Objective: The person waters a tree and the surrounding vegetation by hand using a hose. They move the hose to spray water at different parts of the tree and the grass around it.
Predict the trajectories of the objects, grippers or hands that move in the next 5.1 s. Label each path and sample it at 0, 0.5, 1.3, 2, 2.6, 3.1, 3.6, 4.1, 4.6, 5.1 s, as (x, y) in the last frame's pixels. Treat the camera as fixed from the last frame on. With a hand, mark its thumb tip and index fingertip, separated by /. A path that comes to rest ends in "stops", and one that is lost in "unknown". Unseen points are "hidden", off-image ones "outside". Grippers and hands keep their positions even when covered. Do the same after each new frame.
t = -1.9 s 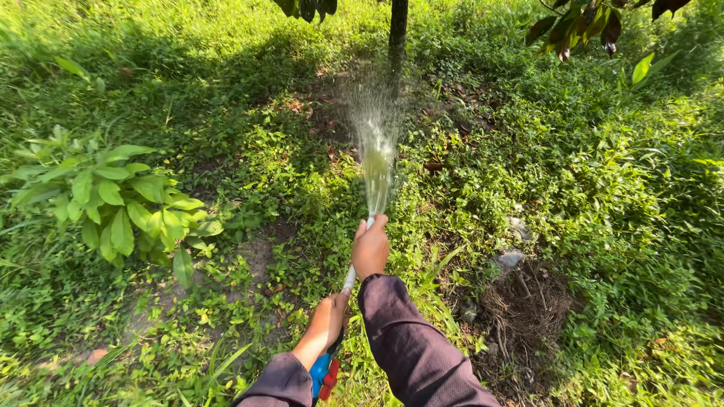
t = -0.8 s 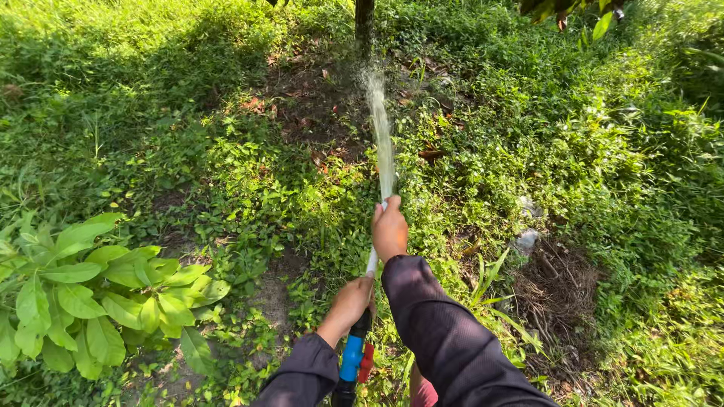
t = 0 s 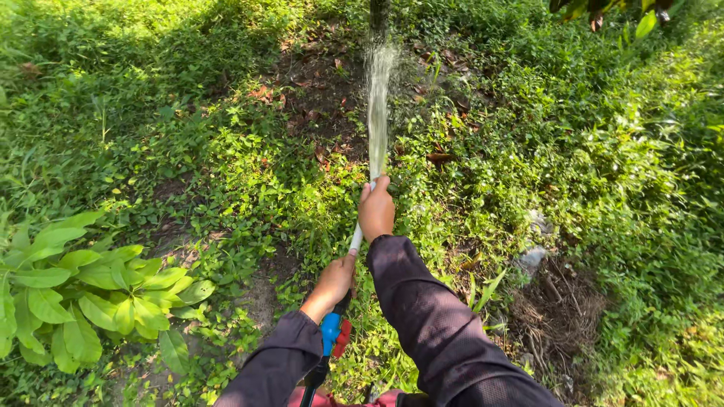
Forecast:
garden hose with white end and blue-red valve: (355, 243) (355, 245) (366, 253) (362, 258) (363, 258) (360, 259) (354, 264) (359, 266) (359, 257) (361, 256)
left hand: (353, 250)/(355, 275) (353, 251)/(353, 274) (365, 259)/(365, 283) (359, 266)/(361, 290) (360, 265)/(361, 288) (357, 265)/(359, 288) (353, 270)/(354, 295) (358, 272)/(358, 296) (357, 264)/(359, 287) (358, 263)/(360, 285)
right hand: (367, 184)/(378, 180) (369, 189)/(377, 188) (382, 194)/(393, 192) (374, 200)/(384, 198) (376, 200)/(385, 199) (372, 199)/(380, 199) (366, 206)/(374, 206) (371, 209)/(380, 208) (371, 198)/(380, 198) (372, 197)/(382, 194)

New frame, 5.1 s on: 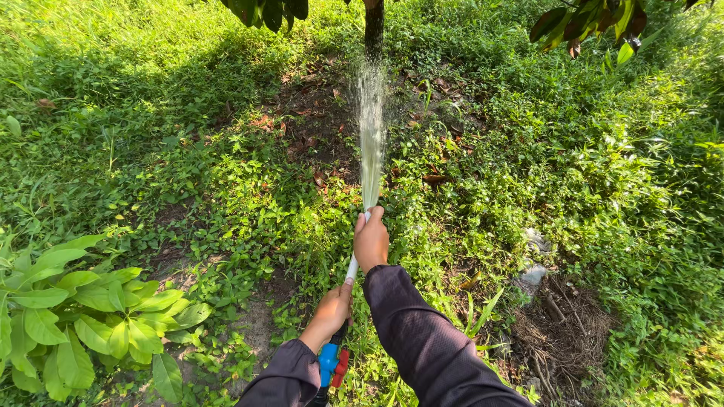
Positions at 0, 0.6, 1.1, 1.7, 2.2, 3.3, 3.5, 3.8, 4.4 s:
garden hose with white end and blue-red valve: (352, 272) (354, 271) (341, 247) (310, 250) (267, 272) (232, 329) (260, 333) (307, 334) (374, 345)
left hand: (350, 280)/(352, 302) (353, 280)/(353, 302) (339, 253)/(344, 276) (308, 259)/(316, 283) (265, 281)/(277, 304) (232, 336)/(246, 358) (260, 339)/(270, 363) (309, 338)/(312, 363) (371, 350)/(371, 377)
right hand: (362, 215)/(372, 212) (366, 213)/(376, 210) (348, 181)/(361, 175) (307, 183)/(319, 176) (260, 202)/(272, 197) (227, 249)/(246, 237) (265, 251)/(284, 243) (319, 255)/(336, 248) (398, 266)/(416, 259)

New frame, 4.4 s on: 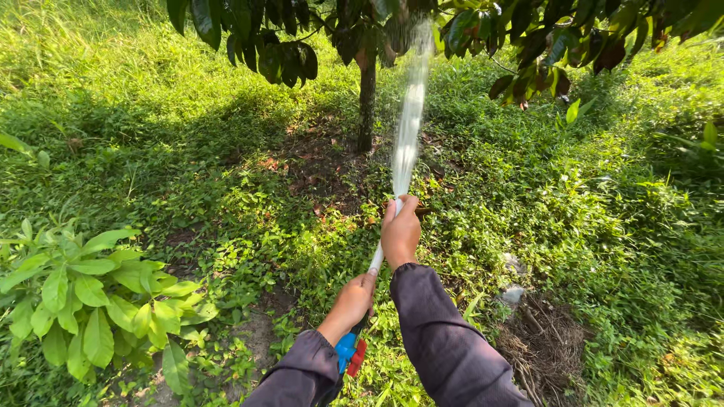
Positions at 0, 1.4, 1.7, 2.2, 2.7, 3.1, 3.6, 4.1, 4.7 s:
garden hose with white end and blue-red valve: (376, 263) (269, 238) (241, 238) (180, 236) (139, 233) (161, 225) (262, 265) (324, 272) (346, 270)
left hand: (373, 269)/(373, 293) (267, 249)/(279, 271) (238, 249)/(251, 271) (180, 247)/(197, 269) (138, 243)/(158, 266) (160, 236)/(178, 260) (261, 273)/(269, 294) (323, 281)/(326, 304) (344, 278)/(346, 303)
right hand: (392, 202)/(404, 199) (266, 166)/(279, 160) (230, 166)/(244, 159) (162, 161)/(178, 153) (115, 155)/(134, 148) (142, 150)/(160, 143) (261, 200)/(273, 196) (333, 212)/(344, 209) (359, 210)/(369, 207)

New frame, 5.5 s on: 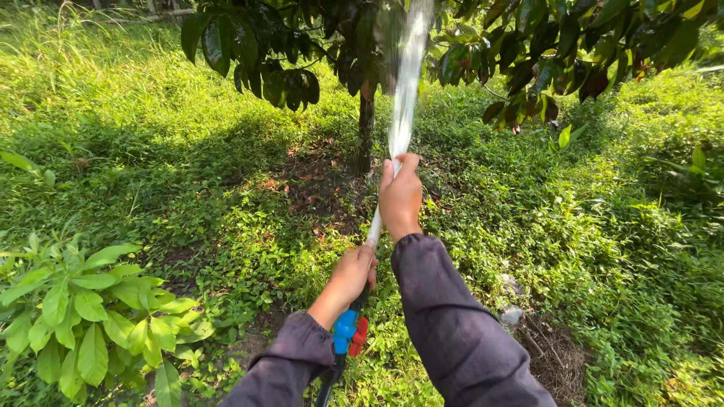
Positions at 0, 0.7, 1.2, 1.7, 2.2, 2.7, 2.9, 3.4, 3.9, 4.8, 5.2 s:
garden hose with white end and blue-red valve: (374, 233) (439, 260) (489, 290) (481, 277) (429, 239) (384, 205) (375, 198) (315, 194) (234, 203) (30, 248) (24, 198)
left hand: (370, 243)/(376, 264) (443, 275)/(435, 295) (492, 305)/(480, 324) (483, 292)/(472, 312) (432, 253)/(427, 276) (390, 220)/(386, 246) (380, 212)/(378, 237) (321, 210)/(328, 234) (238, 220)/(251, 242) (34, 265)/(57, 288) (21, 213)/(39, 237)
right hand: (389, 160)/(402, 157) (473, 175)/(484, 175) (537, 210)/(545, 212) (526, 195)/(534, 197) (455, 146)/(468, 146) (406, 103)/(420, 98) (388, 94)/(403, 85) (312, 89)/(329, 76) (218, 99)/(236, 87) outside/(18, 133) (11, 103)/(31, 96)

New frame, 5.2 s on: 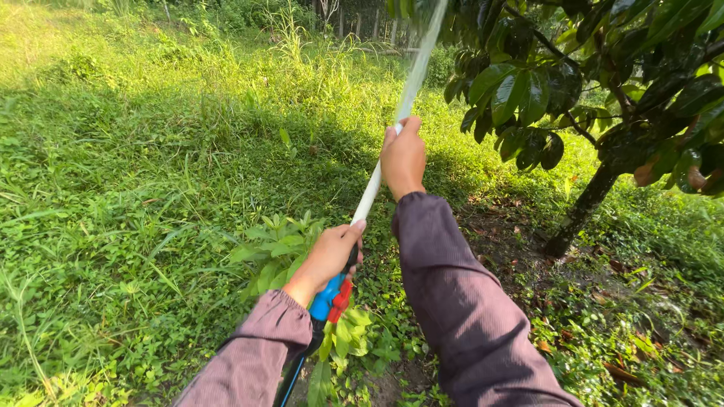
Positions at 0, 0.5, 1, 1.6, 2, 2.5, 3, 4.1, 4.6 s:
garden hose with white end and blue-red valve: (363, 209) (309, 165) (242, 154) (125, 106) (136, 83) (129, 41) (129, 35) (129, 65) (89, 34)
left hand: (361, 223)/(359, 247) (306, 174)/(306, 200) (231, 162)/(233, 187) (100, 109)/(106, 136) (113, 86)/(120, 108) (103, 39)/(111, 63) (104, 33)/(112, 55) (107, 63)/(110, 76) (71, 33)/(79, 50)
right hand: (390, 129)/(403, 126) (335, 86)/(348, 83) (274, 76)/(287, 74) (159, 23)/(173, 23) (168, 12)/(179, 12) outside outside (159, 20)/(168, 25) outside

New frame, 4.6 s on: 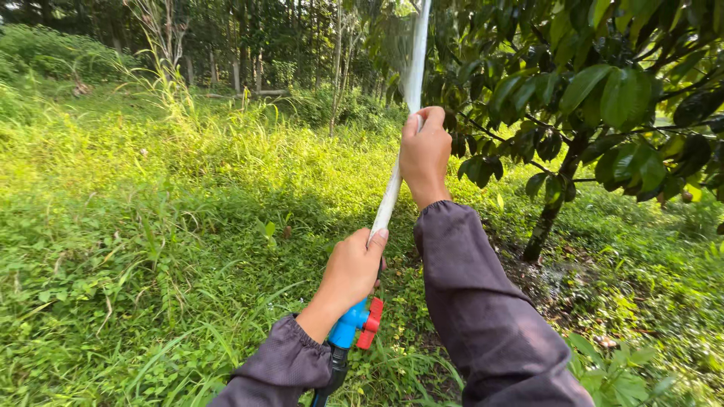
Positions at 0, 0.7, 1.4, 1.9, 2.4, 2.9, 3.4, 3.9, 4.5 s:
garden hose with white end and blue-red valve: (382, 218) (301, 202) (331, 201) (337, 202) (318, 193) (311, 191) (314, 190) (433, 228) (455, 248)
left hand: (384, 231)/(380, 254) (301, 217)/(304, 245) (331, 218)/(333, 244) (336, 216)/(344, 236) (318, 207)/(327, 228) (310, 205)/(320, 227) (312, 207)/(322, 230) (430, 243)/(428, 264) (454, 262)/(451, 283)
right hand: (412, 113)/(421, 115) (316, 81)/(327, 83) (357, 83)/(365, 88) (359, 95)/(369, 98) (337, 74)/(348, 78) (328, 70)/(338, 72) (333, 72)/(345, 73) (470, 138)/(477, 142) (489, 166)/(494, 171)

